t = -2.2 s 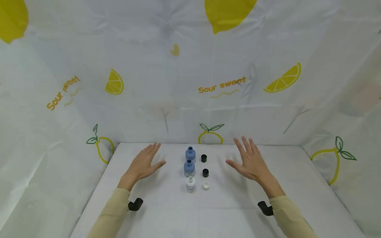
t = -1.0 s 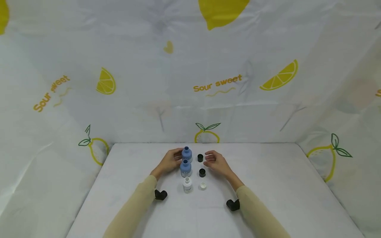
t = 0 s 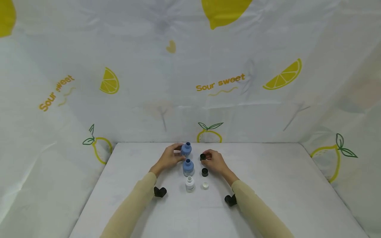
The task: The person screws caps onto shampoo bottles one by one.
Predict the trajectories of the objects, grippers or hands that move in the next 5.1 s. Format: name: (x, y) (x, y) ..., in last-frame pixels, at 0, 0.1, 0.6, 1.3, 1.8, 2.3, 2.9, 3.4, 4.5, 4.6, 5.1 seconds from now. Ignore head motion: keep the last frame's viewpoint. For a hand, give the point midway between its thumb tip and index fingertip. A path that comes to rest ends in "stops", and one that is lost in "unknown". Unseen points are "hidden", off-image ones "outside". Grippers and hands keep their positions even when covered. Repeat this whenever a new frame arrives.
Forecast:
black bottle cap: (203, 157) (203, 157) (202, 151) (196, 144) (197, 143) (195, 142) stops
right hand: (207, 159) (207, 159) (206, 153) (199, 146) (200, 145) (197, 142) stops

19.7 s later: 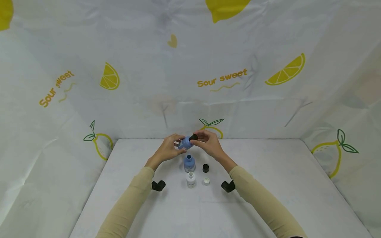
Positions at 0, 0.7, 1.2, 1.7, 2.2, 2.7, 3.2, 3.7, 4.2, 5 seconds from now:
blue shampoo bottle: (189, 163) (189, 163) (189, 163) (189, 163) (189, 163) (189, 163) (190, 163) (188, 161) (185, 157) (185, 157)
black bottle cap: (205, 168) (205, 168) (205, 168) (205, 168) (205, 168) (205, 168) (205, 168) (205, 168) (206, 167) (206, 154)
left hand: (190, 146) (191, 147) (191, 149) (190, 150) (185, 158) (191, 165) (193, 166) (191, 164) (187, 161) (188, 160)
right hand: (197, 138) (206, 138) (210, 140) (210, 141) (211, 147) (215, 158) (215, 165) (213, 168) (210, 169) (210, 156)

